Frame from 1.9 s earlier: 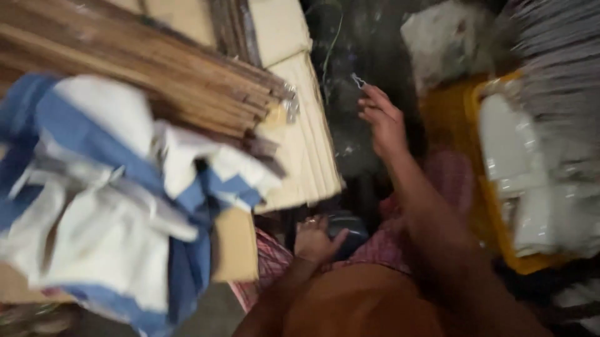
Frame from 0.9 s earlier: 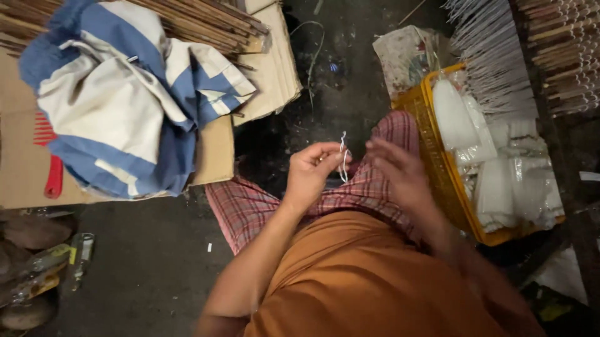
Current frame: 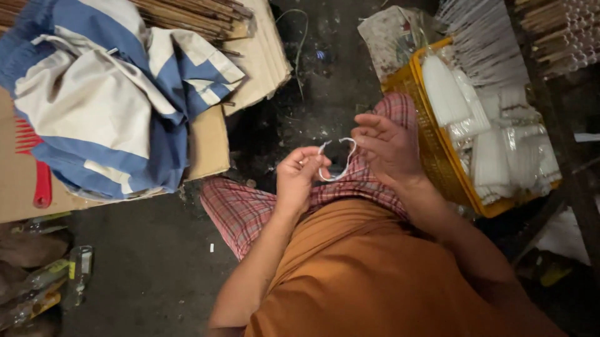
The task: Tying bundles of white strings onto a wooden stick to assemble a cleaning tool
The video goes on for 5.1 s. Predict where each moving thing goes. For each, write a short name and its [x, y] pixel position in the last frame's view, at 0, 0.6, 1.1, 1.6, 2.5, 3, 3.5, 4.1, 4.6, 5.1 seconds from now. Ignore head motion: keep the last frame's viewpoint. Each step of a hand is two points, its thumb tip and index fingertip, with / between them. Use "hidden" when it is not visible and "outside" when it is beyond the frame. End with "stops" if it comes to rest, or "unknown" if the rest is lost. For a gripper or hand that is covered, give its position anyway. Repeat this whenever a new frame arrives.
single white string loop: [337, 161] [236, 183] [210, 277] [189, 210] [112, 271] [107, 263] [211, 159] [257, 141] hidden hidden
wooden stick with a small white string tassel: hidden [473, 40] [320, 22] [304, 74] [273, 173] [270, 169] [207, 140] [219, 110] [462, 118] outside
wooden stick with a wide white string fringe: hidden [541, 93] [541, 93] [541, 93] [541, 93] [541, 93] [541, 93] [541, 93] [541, 93] [534, 104]
left hand: [320, 158]/[317, 150] [243, 190]/[243, 181] [200, 280]/[205, 273] [183, 224]/[197, 221] [87, 276]/[101, 267] [106, 264]/[124, 260] [249, 185]/[259, 189] [278, 180]/[285, 185] [327, 192]/[326, 203] [321, 191]/[322, 198]
right hand: [354, 141]/[357, 117] [252, 188]/[238, 176] [324, 41]/[340, 21] [395, 60]/[403, 80] [342, 156]/[338, 151] [336, 150]/[333, 146] [306, 164]/[304, 164] [308, 148]/[311, 157] outside [534, 143]/[545, 145]

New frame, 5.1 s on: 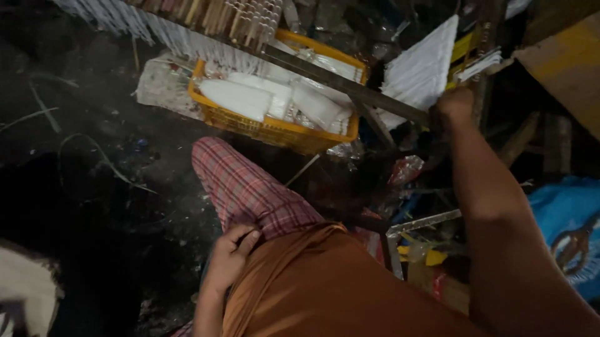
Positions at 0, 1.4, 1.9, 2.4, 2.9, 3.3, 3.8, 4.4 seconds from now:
wooden stick with a small white string tassel: [483, 66] [105, 28] [95, 85] [94, 90] [102, 96] [120, 111] [236, 144] [184, 202]
wooden stick with a wide white string fringe: [424, 70] [176, 166] [188, 184] [187, 197] [194, 208] [197, 228] [230, 202] [237, 232]
left hand: [258, 232]/[261, 237] outside outside outside outside outside outside outside
right hand: [440, 101]/[449, 100] [254, 140]/[241, 129] [251, 150]/[237, 141] [254, 154]/[237, 146] [262, 157]/[250, 151] [269, 169]/[259, 162] [284, 162]/[269, 155] [287, 191]/[264, 187]

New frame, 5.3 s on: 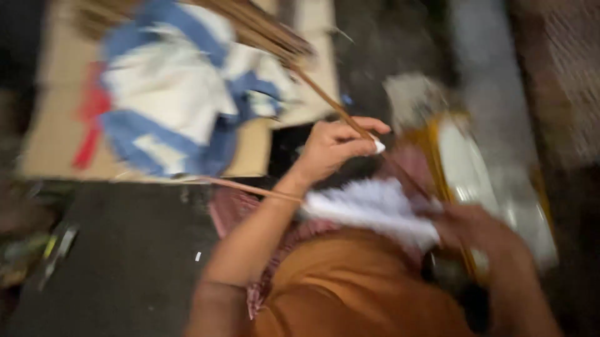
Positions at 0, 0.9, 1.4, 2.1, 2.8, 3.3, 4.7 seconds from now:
wooden stick with a small white string tassel: [375, 145] outside outside outside [500, 114] [409, 117] [334, 116]
wooden stick with a wide white string fringe: [366, 208] outside outside outside outside hidden hidden
small bundle of white strings: [377, 147] hidden hidden hidden [416, 110] [415, 130] [333, 142]
left hand: [369, 144]/[372, 145] [401, 202]/[404, 197] [378, 199]/[382, 194] [379, 200]/[382, 195] [390, 165]/[387, 162] [278, 167]/[267, 167] [347, 118]/[306, 136]
right hand: [433, 224]/[424, 216] outside outside outside [467, 128]/[455, 119] [531, 68]/[548, 50] [360, 122]/[356, 116]

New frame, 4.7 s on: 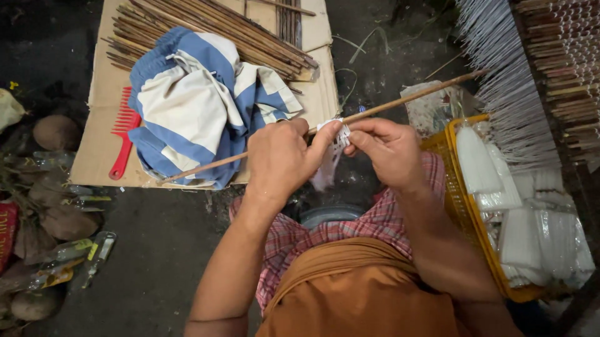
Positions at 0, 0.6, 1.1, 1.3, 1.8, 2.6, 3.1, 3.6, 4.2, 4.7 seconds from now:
wooden stick with a small white string tassel: [328, 125] [326, 128] [326, 128] [319, 131] [318, 131] [319, 136] [318, 141] [316, 147] [311, 147] [309, 149]
small bundle of white strings: [329, 150] [332, 135] [337, 147] [331, 142] [320, 142] [320, 143] [319, 142] [319, 148] stops
left hand: [337, 126]/[303, 145] [334, 128]/[308, 146] [335, 128]/[307, 147] [331, 131]/[306, 145] [327, 133]/[304, 147] [327, 134]/[305, 149] [328, 138]/[306, 152] [341, 142]/[312, 153] stops
right hand: [354, 130]/[351, 125] [367, 120]/[364, 118] [354, 130]/[356, 132] [369, 124]/[366, 119] [379, 120]/[374, 120] [402, 130]/[390, 132] [408, 132]/[398, 135] [371, 142]/[368, 132] [355, 139]/[373, 113] [356, 141]/[354, 140]

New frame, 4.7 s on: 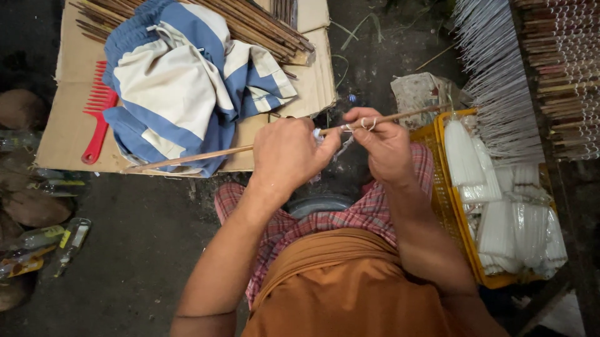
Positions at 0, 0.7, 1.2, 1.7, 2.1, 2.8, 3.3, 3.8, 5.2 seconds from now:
wooden stick with a small white string tassel: [305, 136] [299, 135] [298, 136] [308, 136] [298, 129] [295, 106] [303, 122] [300, 136] [320, 123]
small bundle of white strings: [318, 137] [314, 135] [314, 135] [321, 148] [307, 131] [315, 130] [321, 145] [318, 131] [317, 139]
left hand: [336, 132]/[307, 143] [334, 127]/[303, 141] [337, 129]/[303, 143] [342, 132]/[307, 148] [330, 129]/[299, 138] [325, 99]/[294, 123] [325, 115]/[300, 132] [335, 125]/[308, 140] [324, 124]/[297, 142]
right hand: [354, 130]/[352, 129] [389, 118]/[378, 106] [385, 134]/[375, 128] [407, 134]/[405, 142] [422, 120]/[420, 126] [376, 145]/[373, 152] [404, 109]/[421, 86] [355, 125]/[348, 122] [351, 116]/[345, 120]

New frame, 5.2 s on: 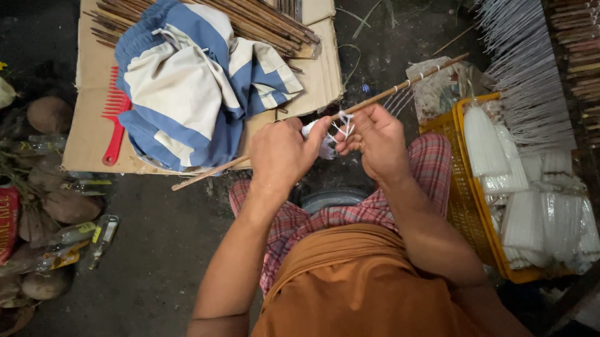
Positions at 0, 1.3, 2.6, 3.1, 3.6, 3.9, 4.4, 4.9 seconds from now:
left hand: [326, 122]/[300, 141] [335, 132]/[301, 145] [319, 126]/[305, 144] [320, 126]/[306, 145] [324, 129]/[303, 147] [319, 133]/[305, 145] [319, 131]/[300, 136] [325, 131]/[306, 138]
right hand: [356, 112]/[351, 116] [348, 125]/[339, 131] [341, 127]/[338, 126] [345, 129]/[342, 130] [336, 138]/[338, 132] [351, 128]/[351, 122] [365, 118]/[361, 118] [375, 124]/[368, 126]

